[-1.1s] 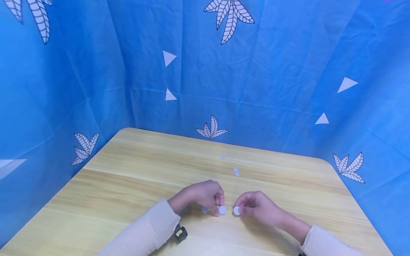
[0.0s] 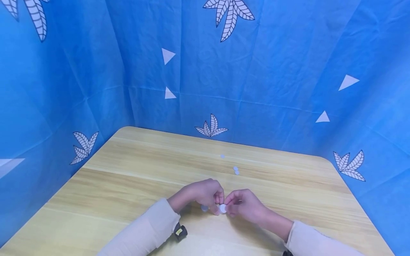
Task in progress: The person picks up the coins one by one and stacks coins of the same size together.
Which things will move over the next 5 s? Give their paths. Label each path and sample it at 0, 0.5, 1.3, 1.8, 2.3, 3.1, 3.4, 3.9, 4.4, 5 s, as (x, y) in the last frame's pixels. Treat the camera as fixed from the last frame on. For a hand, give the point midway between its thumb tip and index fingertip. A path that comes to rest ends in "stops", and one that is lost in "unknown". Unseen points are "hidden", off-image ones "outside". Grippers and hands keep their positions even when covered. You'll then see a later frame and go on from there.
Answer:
small silver coin: (237, 172) (237, 172) (237, 172) (237, 172) (237, 172) (245, 189) (246, 193) (245, 202) (243, 208) (243, 211)
right hand: (223, 208) (223, 209) (233, 187) (235, 174) (235, 175) (242, 189) (243, 194) (242, 203) (240, 211) (241, 214)

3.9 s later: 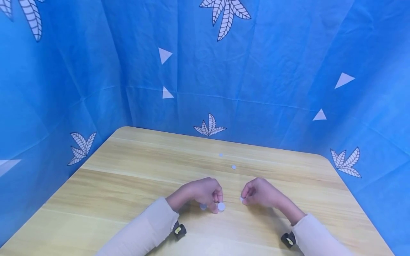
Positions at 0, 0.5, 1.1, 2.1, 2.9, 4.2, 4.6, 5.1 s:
small silver coin: (243, 200) (241, 206) stops
left hand: (216, 210) (216, 210) (217, 210) (214, 194) (229, 166) (232, 168) (233, 168) (224, 164)
right hand: (240, 201) (239, 209) stops

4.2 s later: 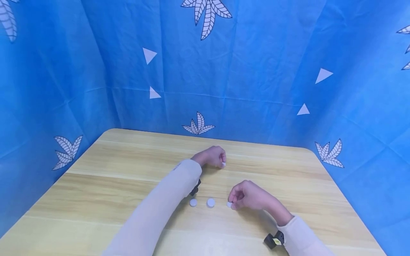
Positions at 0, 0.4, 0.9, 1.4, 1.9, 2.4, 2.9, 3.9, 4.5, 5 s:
small silver coin: (224, 164) (224, 165) (216, 162) (213, 176) (219, 190) (224, 198) (227, 200) (229, 204) stops
left hand: (221, 165) (221, 165) (213, 162) (208, 177) (216, 191) (222, 199) (223, 201) (222, 205) stops

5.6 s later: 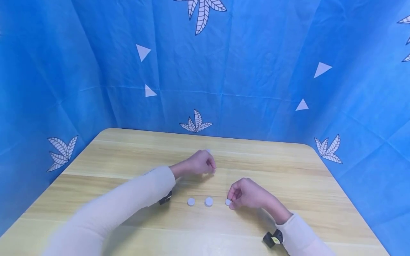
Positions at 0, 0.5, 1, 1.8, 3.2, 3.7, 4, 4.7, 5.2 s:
small silver coin: (208, 151) (208, 151) (208, 151) (208, 151) (211, 167) (217, 186) (219, 194) (225, 202) (226, 203)
left hand: (211, 172) (209, 156) (206, 152) (206, 152) (208, 167) (213, 186) (216, 194) (221, 201) (221, 201)

